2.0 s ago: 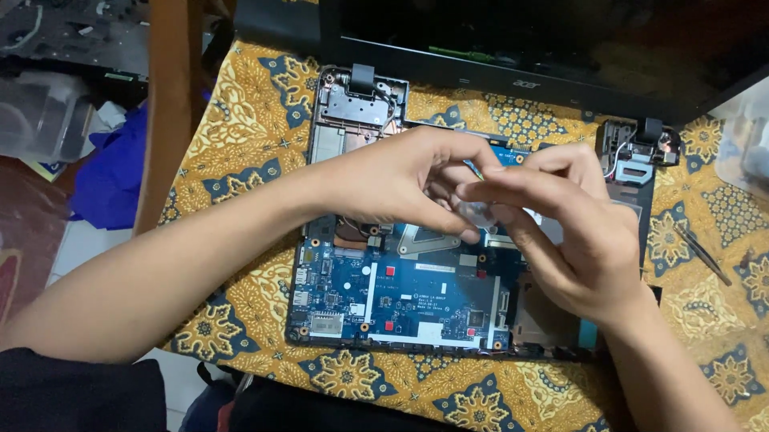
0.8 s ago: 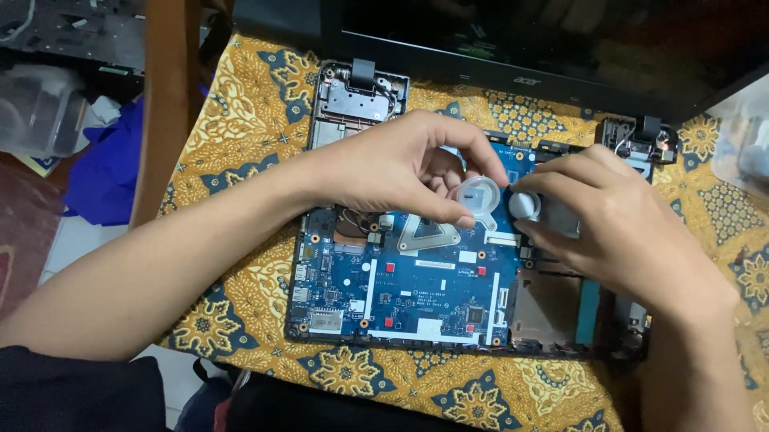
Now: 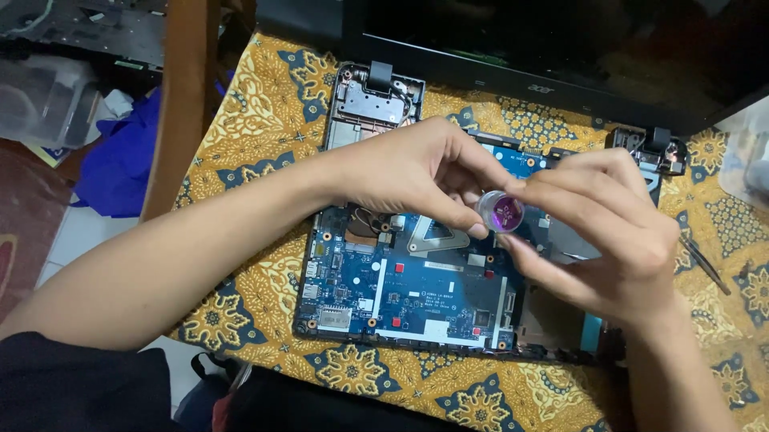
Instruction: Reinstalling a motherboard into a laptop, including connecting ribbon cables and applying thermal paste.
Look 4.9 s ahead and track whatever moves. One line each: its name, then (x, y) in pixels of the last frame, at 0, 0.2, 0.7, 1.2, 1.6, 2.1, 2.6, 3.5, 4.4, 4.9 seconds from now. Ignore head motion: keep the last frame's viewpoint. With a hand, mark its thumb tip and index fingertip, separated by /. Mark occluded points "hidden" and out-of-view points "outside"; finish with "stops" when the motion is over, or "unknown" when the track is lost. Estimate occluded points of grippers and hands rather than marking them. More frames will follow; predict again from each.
small clear plastic jar: (491, 210) (491, 218) (477, 229) (480, 229) (484, 234) (484, 231) (478, 228) (469, 231) (479, 234) (491, 235)
round jar lid with purple label: (506, 212) (504, 220) (497, 229) (497, 227) (499, 230) (498, 229) (498, 228) (498, 231) (502, 233) (511, 233)
left hand: (485, 237)/(533, 201) (486, 244)/(510, 228) (482, 257)/(500, 237) (478, 252)/(514, 223) (480, 258)/(512, 233) (478, 258)/(503, 232) (476, 252)/(509, 229) (473, 256)/(504, 236) (474, 256)/(513, 227) (480, 248)/(518, 220)
right hand: (499, 232)/(518, 192) (500, 240)/(497, 196) (493, 257)/(496, 205) (490, 253)/(507, 207) (488, 255)/(510, 212) (489, 269)/(506, 207) (507, 250)/(493, 213) (499, 270)/(498, 210) (484, 256)/(520, 221) (490, 251)/(514, 214)

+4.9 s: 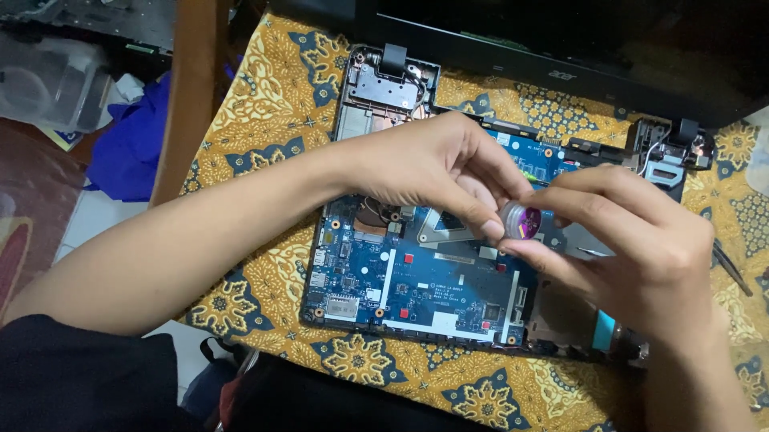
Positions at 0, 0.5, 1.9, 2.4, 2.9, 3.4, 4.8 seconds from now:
small clear plastic jar: (512, 220) (521, 234) (545, 214) (741, 136) stops
round jar lid with purple label: (527, 222) (560, 232) hidden hidden hidden hidden (752, 179)
green precision screwdriver: (530, 178) (530, 178) (530, 178) (530, 178) (487, 163) (491, 160) (649, 269)
left hand: (495, 237)/(535, 209) (489, 250)/(533, 227) (493, 229)/(529, 192) (518, 156)/(511, 139) (462, 171)/(457, 138) (465, 156)/(461, 139) (484, 137)/(456, 128)
right hand: (505, 241)/(532, 203) (553, 263)/(582, 224) (559, 260)/(553, 227) (731, 153)/(735, 145) (744, 171)/(741, 160) unknown

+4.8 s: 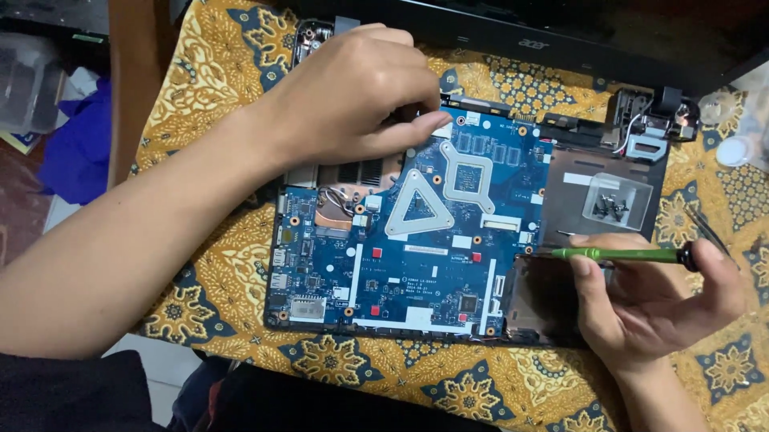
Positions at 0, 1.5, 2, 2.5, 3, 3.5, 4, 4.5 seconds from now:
green precision screwdriver: (625, 254) (596, 274) (600, 276) (588, 279) (590, 277) (596, 267) (589, 263) (600, 262)
right hand: (581, 260)/(684, 248) (558, 268)/(653, 294) (574, 272)/(653, 288) (570, 280)/(657, 307) (557, 281)/(661, 298) (577, 273)/(676, 281) (563, 271)/(656, 265) (564, 263)/(679, 272)

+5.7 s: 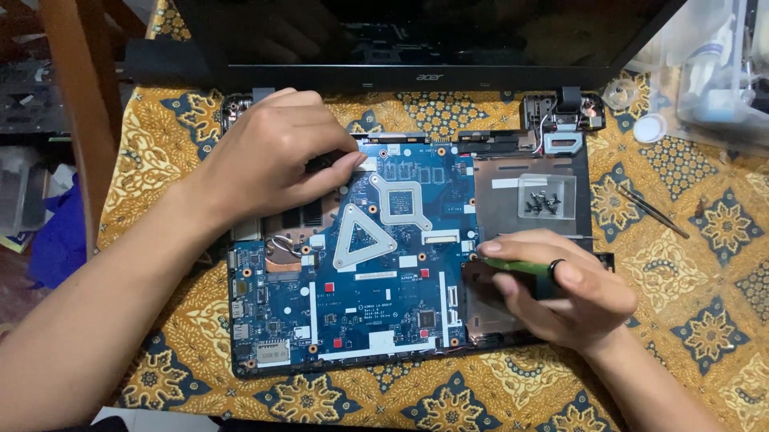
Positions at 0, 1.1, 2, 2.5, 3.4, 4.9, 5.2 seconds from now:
right hand: (502, 271)/(565, 265) (495, 278)/(546, 283) (502, 276)/(562, 269) (506, 275)/(570, 257) (499, 274)/(563, 266) (497, 277)/(564, 259) (506, 270)/(572, 251)

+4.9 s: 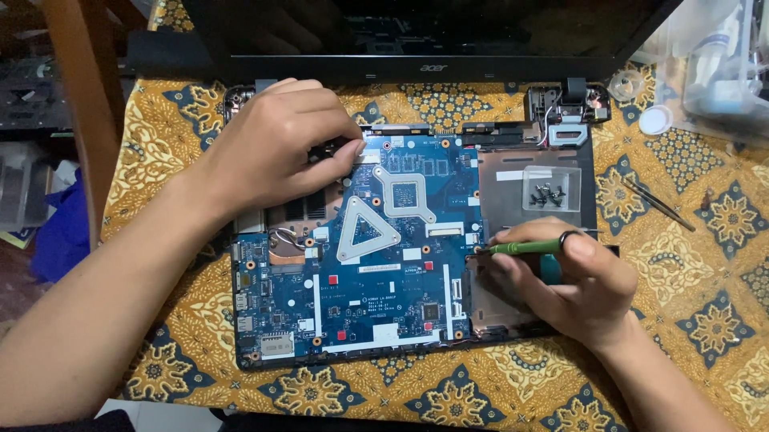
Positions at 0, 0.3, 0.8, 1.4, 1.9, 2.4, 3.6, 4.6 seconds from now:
green precision screwdriver: (526, 247) (530, 245) (543, 248) (493, 231) (495, 226) (482, 228) (479, 238) (478, 241)
right hand: (502, 268)/(572, 247) (511, 262)/(580, 240) (519, 267)/(602, 249) (470, 259)/(486, 248) (475, 257)/(489, 246) (482, 251)/(484, 241) (477, 272)/(473, 255) (481, 270)/(477, 256)

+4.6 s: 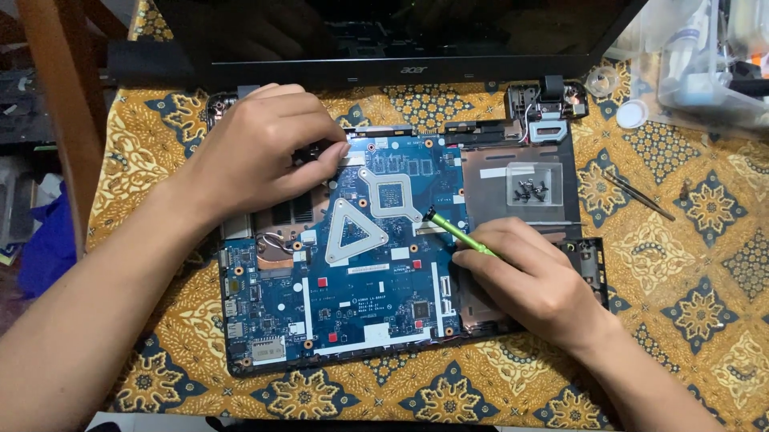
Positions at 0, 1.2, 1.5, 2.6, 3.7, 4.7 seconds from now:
green precision screwdriver: (464, 238) (695, 28) (646, 70) (494, 204) (623, 232) (606, 250)
left hand: (345, 150)/(339, 146) (344, 153)/(340, 147) (321, 129)/(315, 131) (234, 122)/(231, 114) (229, 113)/(229, 107) (217, 102)/(220, 96)
right hand: (468, 266)/(463, 253) (655, 53)/(652, 40) (676, 157)/(658, 150) (457, 214)/(539, 162) (598, 228)/(629, 223) (557, 250)/(664, 235)

